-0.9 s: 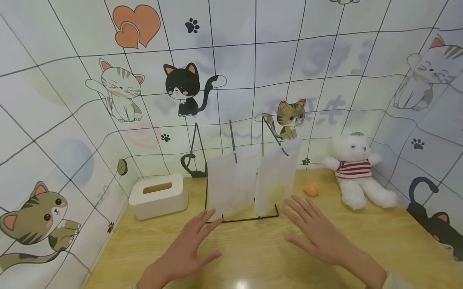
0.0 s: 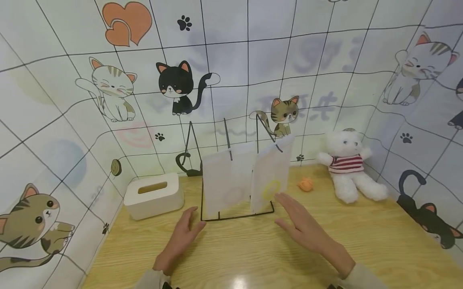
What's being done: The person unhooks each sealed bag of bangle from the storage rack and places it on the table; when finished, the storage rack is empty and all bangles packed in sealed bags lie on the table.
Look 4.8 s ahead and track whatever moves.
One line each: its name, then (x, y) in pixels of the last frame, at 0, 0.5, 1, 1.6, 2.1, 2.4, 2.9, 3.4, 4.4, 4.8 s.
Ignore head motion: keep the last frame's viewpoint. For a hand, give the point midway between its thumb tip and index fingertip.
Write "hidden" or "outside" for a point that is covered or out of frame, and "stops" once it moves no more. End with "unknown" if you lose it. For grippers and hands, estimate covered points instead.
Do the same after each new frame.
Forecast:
right hand: (278, 207) (279, 185) (301, 147) (300, 144) (297, 146) (296, 148) (301, 146) (304, 147) stops

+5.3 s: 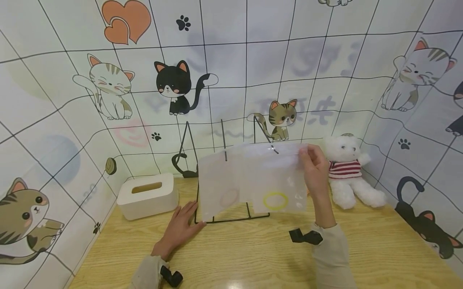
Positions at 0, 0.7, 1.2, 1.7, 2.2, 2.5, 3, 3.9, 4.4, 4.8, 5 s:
clear sealed bag with yellow bangle: (278, 177) (280, 179) (281, 180) (283, 181) (284, 181) (284, 180) (285, 180) (289, 183) (288, 187) (291, 197) (296, 202)
right hand: (304, 149) (307, 148) (308, 147) (308, 147) (308, 147) (309, 146) (307, 147) (312, 148) (309, 151) (310, 161) (317, 169)

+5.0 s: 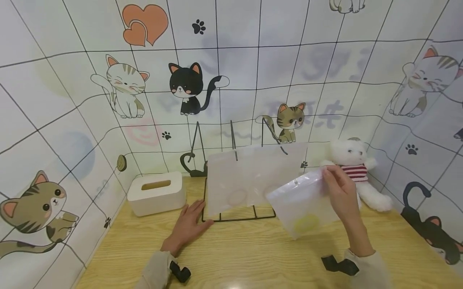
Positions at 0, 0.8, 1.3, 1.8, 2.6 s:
clear sealed bag with yellow bangle: (305, 202) (328, 206) (329, 209) (332, 228) (363, 254)
right hand: (327, 170) (361, 180) (365, 181) (360, 191) (377, 213)

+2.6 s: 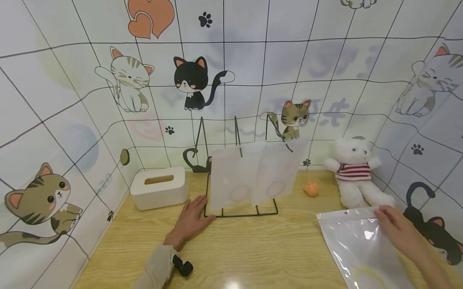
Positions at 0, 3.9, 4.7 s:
clear sealed bag with yellow bangle: (365, 253) (412, 259) (412, 259)
right hand: (380, 213) (413, 213) (339, 182)

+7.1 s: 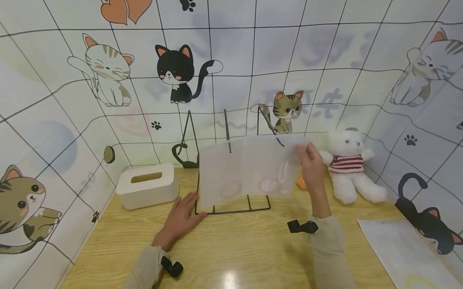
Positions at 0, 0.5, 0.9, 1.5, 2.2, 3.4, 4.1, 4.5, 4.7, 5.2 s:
clear sealed bag with pink bangle: (275, 166) (274, 166) (275, 168) (277, 168) (278, 169) (280, 171) stops
right hand: (301, 148) (300, 147) (303, 148) (304, 146) (305, 146) (307, 147) (309, 148) stops

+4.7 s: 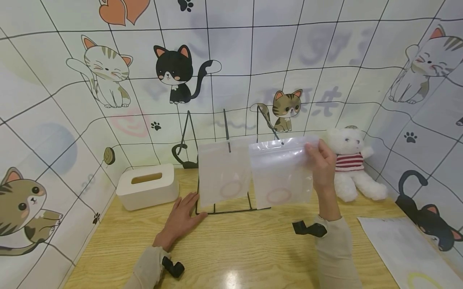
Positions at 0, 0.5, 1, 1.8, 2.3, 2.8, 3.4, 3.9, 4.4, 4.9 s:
clear sealed bag with pink bangle: (282, 172) (283, 172) (284, 173) (291, 195) (308, 211) (312, 212) (315, 223) (318, 230) (328, 237) (334, 247)
right hand: (311, 145) (311, 144) (312, 145) (312, 175) (330, 182) (345, 185) (345, 190) (345, 196) (347, 198) (350, 205)

